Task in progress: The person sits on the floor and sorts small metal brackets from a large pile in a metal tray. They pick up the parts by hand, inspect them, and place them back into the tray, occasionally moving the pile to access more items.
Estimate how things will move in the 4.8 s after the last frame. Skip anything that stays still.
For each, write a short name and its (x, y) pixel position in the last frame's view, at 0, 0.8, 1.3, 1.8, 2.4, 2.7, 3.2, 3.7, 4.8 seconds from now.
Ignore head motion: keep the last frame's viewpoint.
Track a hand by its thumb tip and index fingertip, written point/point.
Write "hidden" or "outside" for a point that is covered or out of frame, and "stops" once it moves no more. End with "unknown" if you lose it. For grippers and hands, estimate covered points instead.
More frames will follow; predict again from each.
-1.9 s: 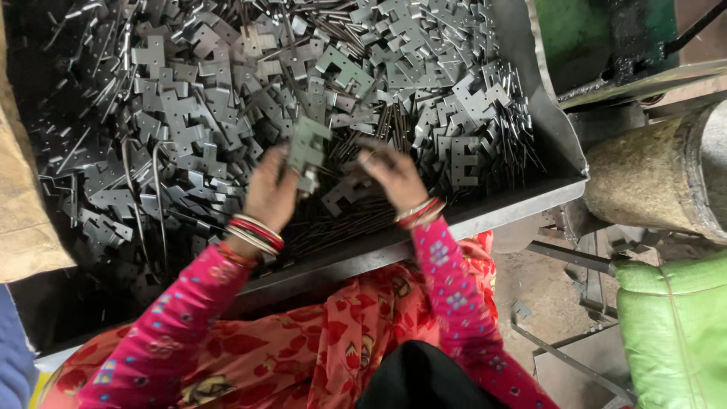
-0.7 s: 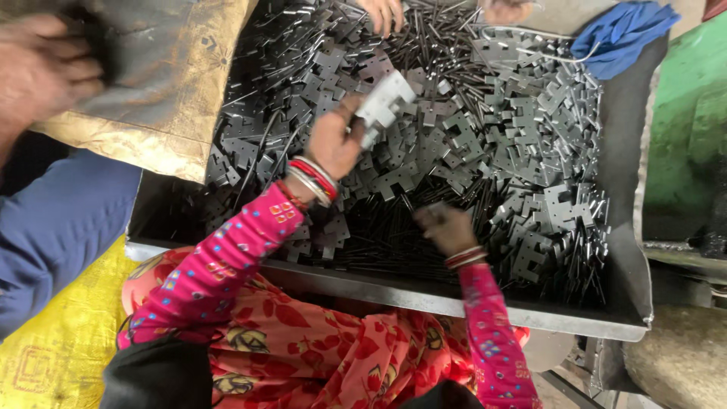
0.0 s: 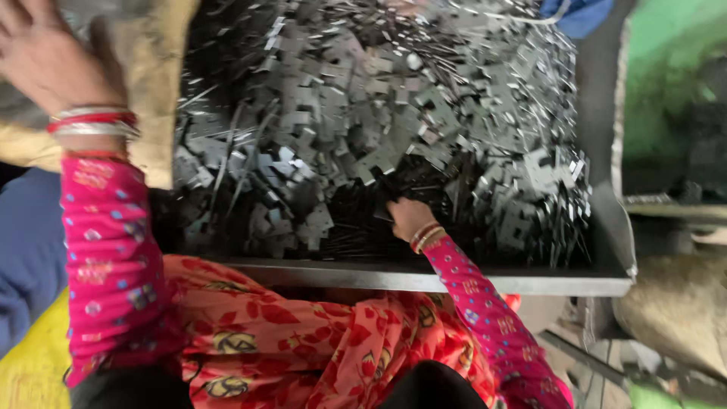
notched steel hinge leaf: (384, 204) (461, 176) (435, 192) (382, 180) hidden hidden hidden hidden hidden
notched steel hinge leaf: hidden (392, 157) (358, 130) (376, 165) hidden hidden hidden hidden hidden
notched steel hinge leaf: (517, 225) (517, 225) (517, 225) hidden hidden hidden (501, 210) (411, 180) (402, 188)
notched steel hinge leaf: hidden hidden (398, 162) (398, 162) (398, 162) (398, 162) (386, 180) (374, 200) (374, 188)
left hand: (107, 57)/(65, 19) (384, 171)/(380, 163) (347, 145)/(347, 136) (367, 178)/(376, 156) (88, 62)/(83, 65) (111, 64)/(98, 55) (416, 176)/(426, 165) (375, 202)/(375, 193) (392, 199)/(394, 177)
right hand: (397, 224)/(395, 213) (443, 180)/(448, 175) (441, 188)/(425, 181) (487, 198)/(504, 210) (497, 220)/(531, 213) (496, 215)/(526, 216) (508, 198)/(498, 194) (414, 193)/(420, 181) (395, 193)/(396, 179)

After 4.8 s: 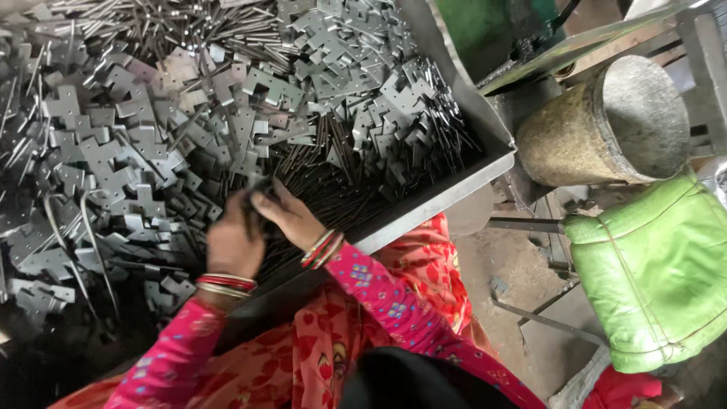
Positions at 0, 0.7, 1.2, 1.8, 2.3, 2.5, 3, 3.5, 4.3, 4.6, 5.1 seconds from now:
notched steel hinge leaf: (265, 191) (137, 161) (99, 149) hidden hidden hidden hidden hidden hidden hidden hidden
notched steel hinge leaf: (250, 202) (168, 155) (134, 146) hidden hidden hidden hidden hidden hidden hidden hidden
notched steel hinge leaf: hidden hidden (320, 177) (319, 174) (369, 166) (353, 166) (286, 189) (281, 195) (316, 158) (304, 169) (248, 202)
notched steel hinge leaf: hidden hidden hidden hidden hidden hidden hidden (249, 196) (213, 201) (186, 176) (233, 195)
left hand: (257, 208)/(246, 186) (130, 202)/(120, 174) (88, 204)/(78, 175) outside (236, 179)/(239, 164) (249, 172)/(260, 149) (264, 190)/(264, 181) (245, 198)/(230, 193) (191, 194)/(218, 199) (193, 194)/(161, 154) (232, 209)/(217, 176)
right hand: (260, 200)/(258, 184) (361, 149)/(376, 140) (330, 165)/(329, 154) (323, 168)/(322, 158) (380, 150)/(366, 143) (347, 157)/(337, 157) (306, 205)/(291, 179) (296, 194)/(286, 187) (305, 168)/(302, 168) (296, 182)/(282, 175) (296, 206)/(301, 191)

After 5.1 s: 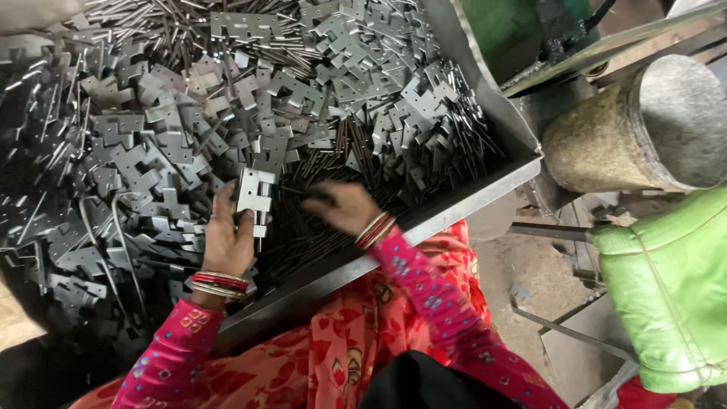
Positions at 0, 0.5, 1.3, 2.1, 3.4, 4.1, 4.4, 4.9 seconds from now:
notched steel hinge leaf: (262, 204) (272, 190) (253, 192) outside hidden hidden hidden hidden
notched steel hinge leaf: (248, 198) (259, 188) (239, 194) outside hidden hidden hidden hidden
notched steel hinge leaf: hidden hidden hidden hidden (225, 202) (214, 173) (255, 197) hidden
notched steel hinge leaf: hidden hidden hidden hidden (275, 188) (331, 173) (271, 198) hidden
left hand: (248, 212)/(233, 179) (254, 215)/(245, 184) (241, 212)/(237, 191) outside (210, 207)/(206, 190) (203, 187)/(199, 167) (257, 215)/(246, 196) outside
right hand: (310, 208)/(315, 193) (372, 165)/(384, 159) (381, 151)/(404, 121) (381, 138)/(398, 119) (289, 187)/(289, 182) (331, 178)/(313, 172) (281, 206)/(285, 182) (364, 128)/(383, 119)

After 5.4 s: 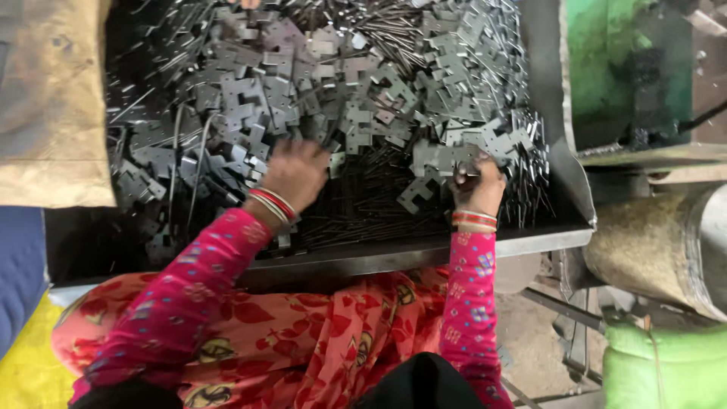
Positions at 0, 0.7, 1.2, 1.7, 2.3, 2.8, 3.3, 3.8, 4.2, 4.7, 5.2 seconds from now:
notched steel hinge leaf: (333, 162) (325, 126) (333, 134) (329, 147) hidden hidden hidden hidden hidden hidden hidden
notched steel hinge leaf: (460, 159) (334, 192) (436, 189) (350, 155) hidden hidden hidden hidden hidden hidden hidden
notched steel hinge leaf: hidden hidden hidden hidden hidden (432, 153) (336, 195) (329, 222) (442, 193) (341, 172) hidden
notched steel hinge leaf: hidden hidden hidden hidden hidden hidden hidden (272, 137) (276, 100) (329, 169) hidden
left hand: (320, 169)/(318, 154) (324, 140)/(315, 124) (331, 145)/(327, 132) (336, 163)/(340, 146) outside (263, 147)/(233, 141) (264, 113)/(263, 97) (298, 141)/(281, 142) (258, 117)/(261, 84) (332, 177)/(335, 162) outside
right hand: (481, 157)/(479, 153) (345, 200)/(338, 185) (453, 168)/(440, 168) (377, 180)/(380, 168) (416, 155)/(429, 153) (454, 146)/(449, 139) (341, 203)/(349, 197) (337, 232)/(337, 219) (468, 172)/(454, 164) (357, 195)/(353, 174) (430, 190)/(445, 179)

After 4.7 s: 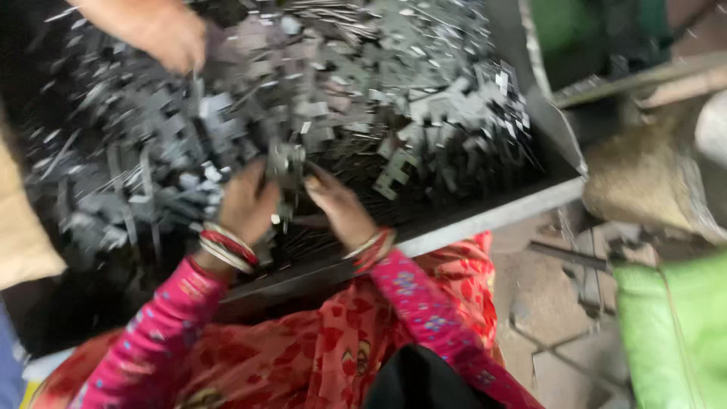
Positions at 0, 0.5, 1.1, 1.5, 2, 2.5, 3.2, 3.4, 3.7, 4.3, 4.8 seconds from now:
notched steel hinge leaf: (394, 174) (393, 173) (436, 152) (318, 189) (352, 183) (390, 176) (97, 122) (240, 142) (212, 117) hidden hidden
notched steel hinge leaf: hidden hidden hidden hidden (251, 151) (264, 153) (66, 126) (231, 149) (202, 126) hidden hidden
notched steel hinge leaf: hidden hidden hidden hidden hidden hidden hidden hidden hidden (414, 147) (403, 163)
left hand: (283, 179)/(283, 161) outside (211, 162)/(200, 159) (231, 167)/(222, 162) (231, 129)/(219, 115) (256, 155)/(267, 136) (108, 176)/(77, 146) (235, 177)/(243, 159) (201, 165)/(202, 150) outside (228, 164)/(223, 156)
right hand: (316, 191)/(311, 170) (402, 167)/(415, 153) (465, 147)/(456, 136) (311, 205)/(313, 196) (325, 225)/(322, 220) (392, 166)/(376, 160) (375, 133)/(402, 131) (382, 144)/(412, 131) (406, 140)/(412, 128) (434, 154)/(433, 132) (391, 164)/(385, 145)

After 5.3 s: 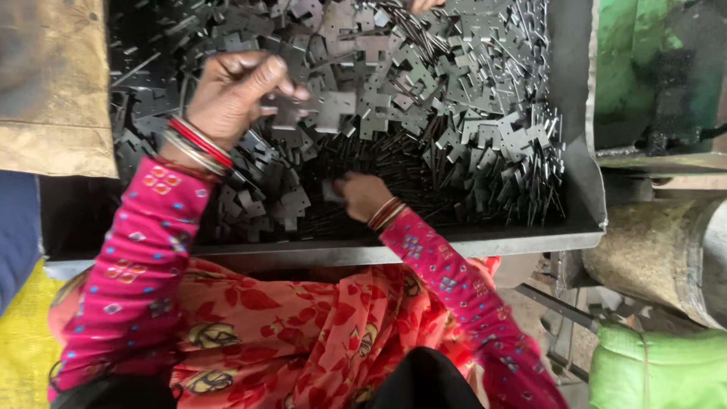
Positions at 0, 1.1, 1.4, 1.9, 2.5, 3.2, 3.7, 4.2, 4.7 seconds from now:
notched steel hinge leaf: hidden hidden hidden (511, 185) (341, 175) (374, 173) (390, 176) (346, 148) (294, 113)
notched steel hinge leaf: hidden hidden hidden hidden (318, 85) (312, 77) (367, 152) (323, 129) (276, 104)
left hand: (284, 67)/(291, 72) (27, 16)/(17, 10) outside (286, 107)/(287, 88) (288, 50)/(296, 65) (296, 75)/(302, 54) (370, 168)/(368, 140) (148, 31)/outside (263, 118)/(271, 102)
right hand: (346, 196)/(342, 189) (432, 136)/(457, 128) (438, 139)/(452, 130) (517, 182)/(512, 167) (354, 177)/(350, 169) (379, 186)/(379, 179) (398, 167)/(381, 156) (418, 167)/(432, 157) (430, 153)/(443, 149)

